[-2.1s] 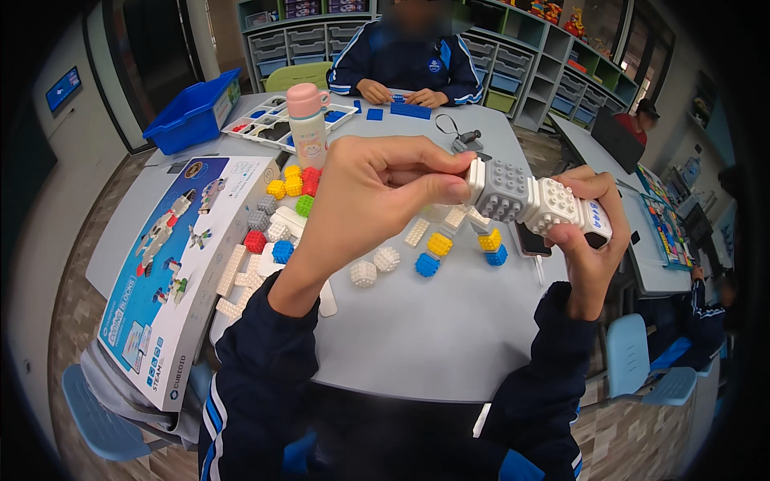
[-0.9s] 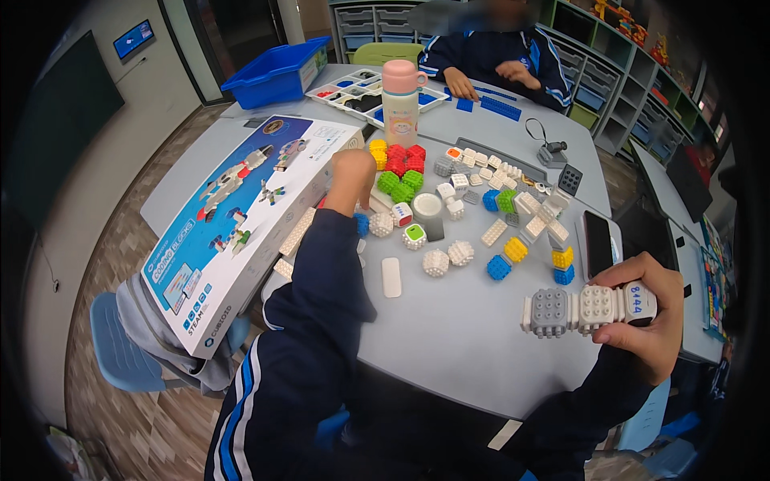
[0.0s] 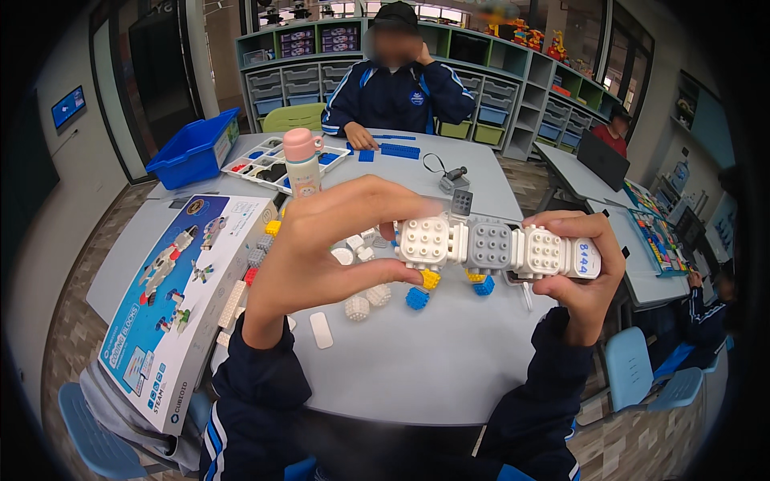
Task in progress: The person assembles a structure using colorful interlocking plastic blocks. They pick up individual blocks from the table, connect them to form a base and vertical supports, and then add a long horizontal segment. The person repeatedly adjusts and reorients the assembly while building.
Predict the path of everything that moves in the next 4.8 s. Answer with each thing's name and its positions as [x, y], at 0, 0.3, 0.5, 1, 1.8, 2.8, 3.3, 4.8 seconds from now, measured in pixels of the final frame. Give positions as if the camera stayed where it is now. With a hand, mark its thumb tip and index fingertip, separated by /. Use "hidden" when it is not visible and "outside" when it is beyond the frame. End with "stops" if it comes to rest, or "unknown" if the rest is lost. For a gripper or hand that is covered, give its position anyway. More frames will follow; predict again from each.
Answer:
white and gray block assembly with numbered end: [517, 248] [512, 247] [511, 247] [512, 257] [529, 284] [539, 312] [537, 298] [564, 253]
white studded cube block: [425, 239] [435, 245] [435, 246] [441, 258] [474, 296] [473, 327] [471, 312] [507, 251]
left hand: [409, 290]/[429, 211] [419, 300]/[440, 216] [420, 299]/[439, 216] [421, 314]/[443, 224] [333, 282]/[334, 209] [390, 220]/[397, 209] [390, 225]/[395, 220] [455, 256]/[466, 217]
right hand: [521, 296]/[553, 224] [533, 306]/[556, 226] [535, 306]/[558, 225] [541, 316]/[562, 231] [570, 312]/[584, 238] [571, 358]/[589, 275] [571, 332]/[584, 254] [608, 278]/[611, 221]

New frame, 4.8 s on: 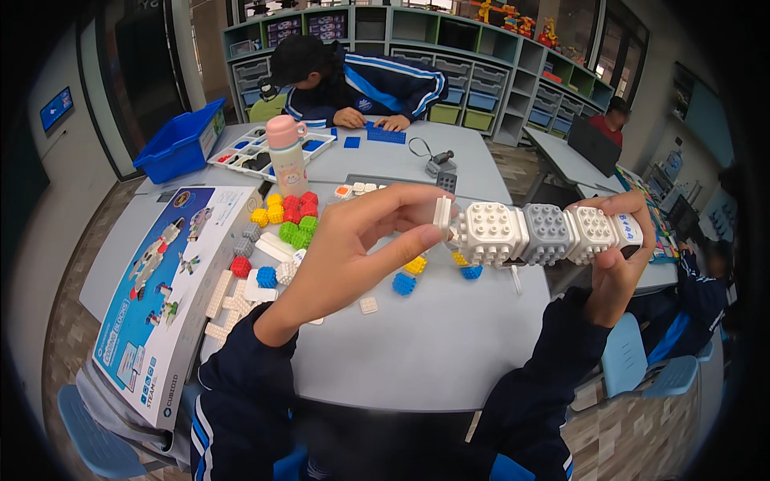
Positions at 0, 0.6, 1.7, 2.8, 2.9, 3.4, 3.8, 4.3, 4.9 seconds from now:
white and gray block assembly with numbered end: [550, 233] [527, 227] [492, 224] [478, 257] [481, 258] [480, 224] [532, 194] [527, 203] [506, 195]
white studded cube block: [490, 232] [464, 226] [440, 232] [429, 274] [432, 275] [422, 230] [480, 180] [480, 195] [463, 192]
gray studded cube block: hidden hidden hidden hidden hidden [377, 158] [403, 166] [410, 191] [403, 194]
white square connector piece: [443, 215] [433, 223] [406, 236] [411, 279] [414, 281] [400, 230] [449, 175] [450, 193] [435, 193]
left hand: [434, 236]/[446, 196] [432, 243]/[432, 204] [396, 262]/[401, 217] [340, 213]/[349, 199] [347, 213]/[364, 200] [366, 168]/[374, 140] [388, 187]/[390, 121] [394, 224]/[401, 156] [391, 221]/[396, 167]
right hand: [597, 260]/[600, 202] [573, 246]/[583, 197] [549, 224]/[539, 191] [508, 260]/[518, 222] [508, 263]/[519, 223] [515, 233]/[528, 199] [588, 225]/[593, 185] [588, 230]/[589, 187] [565, 205]/[560, 175]

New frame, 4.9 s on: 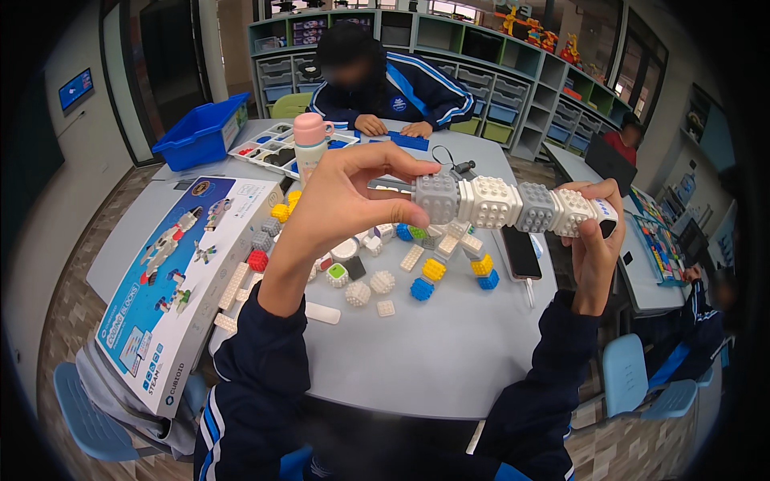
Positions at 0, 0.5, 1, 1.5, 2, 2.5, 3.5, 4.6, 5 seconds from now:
white and gray block assembly with numbered end: [534, 208] [529, 204] [534, 207] [535, 208] [550, 224] [564, 239] [565, 244] [512, 259] [562, 249]
white studded cube block: [491, 202] [488, 201] [493, 203] [494, 206] [506, 222] [520, 240] [531, 248] [458, 263] [518, 246]
gray studded cube block: [436, 200] [437, 198] [443, 200] [445, 204] [448, 224] [458, 244] [473, 257] [400, 267] [451, 244]
white square connector piece: [464, 201] [463, 201] [468, 202] [470, 205] [477, 222] [491, 242] [508, 252] [428, 264] [488, 244]
left hand: [423, 225]/[431, 172] [429, 226]/[432, 177] [438, 229]/[439, 177] [438, 231]/[441, 176] [435, 263]/[445, 192] [440, 293]/[459, 212] [462, 302]/[476, 227] [312, 137]/[428, 131] [264, 105]/[362, 82]
right hand: [588, 221]/[583, 192] [578, 207]/[575, 190] [584, 208]/[579, 191] [584, 205]/[579, 193] [600, 241]/[597, 202] [618, 263]/[614, 212] [618, 254]/[610, 211] [586, 276]/[597, 223] [618, 264]/[625, 220]

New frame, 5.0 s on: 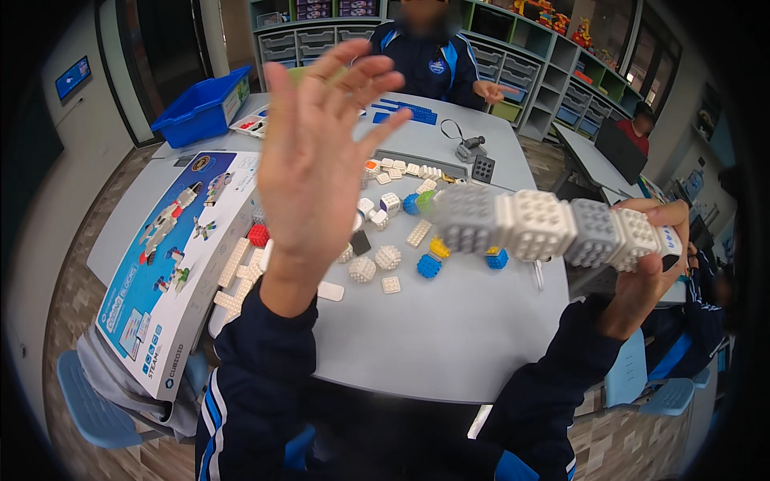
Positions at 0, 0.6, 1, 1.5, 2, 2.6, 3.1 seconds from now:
white and gray block assembly with numbered end: [582, 231] [546, 244] [631, 285] [612, 282] [587, 282] [619, 232] [611, 237]
white studded cube block: [537, 225] [489, 246] [598, 292] [574, 289] [541, 292] [579, 219] [569, 223]
gray studded cube block: [464, 219] [430, 248] [540, 301] [516, 297] [482, 302] [515, 203] [502, 206]
white square connector piece: [504, 221] [459, 247] [574, 296] [547, 293] [512, 297] [549, 211] [539, 215]
white square connector piece: hidden hidden hidden hidden hidden [454, 165] [472, 188]
left hand: [259, 64]/[370, 43] [296, 69]/[385, 51] [384, 103]/[389, 111] [391, 180]/[388, 176] [375, 186]/[378, 182] [446, 196]/[452, 145] [455, 236]/[470, 156]
right hand: [643, 253]/[646, 207] [614, 255]/[620, 210] [687, 289]/[676, 244] [678, 285]/[668, 240] [657, 286]/[651, 230] [678, 276]/[676, 222] [673, 288]/[677, 228]

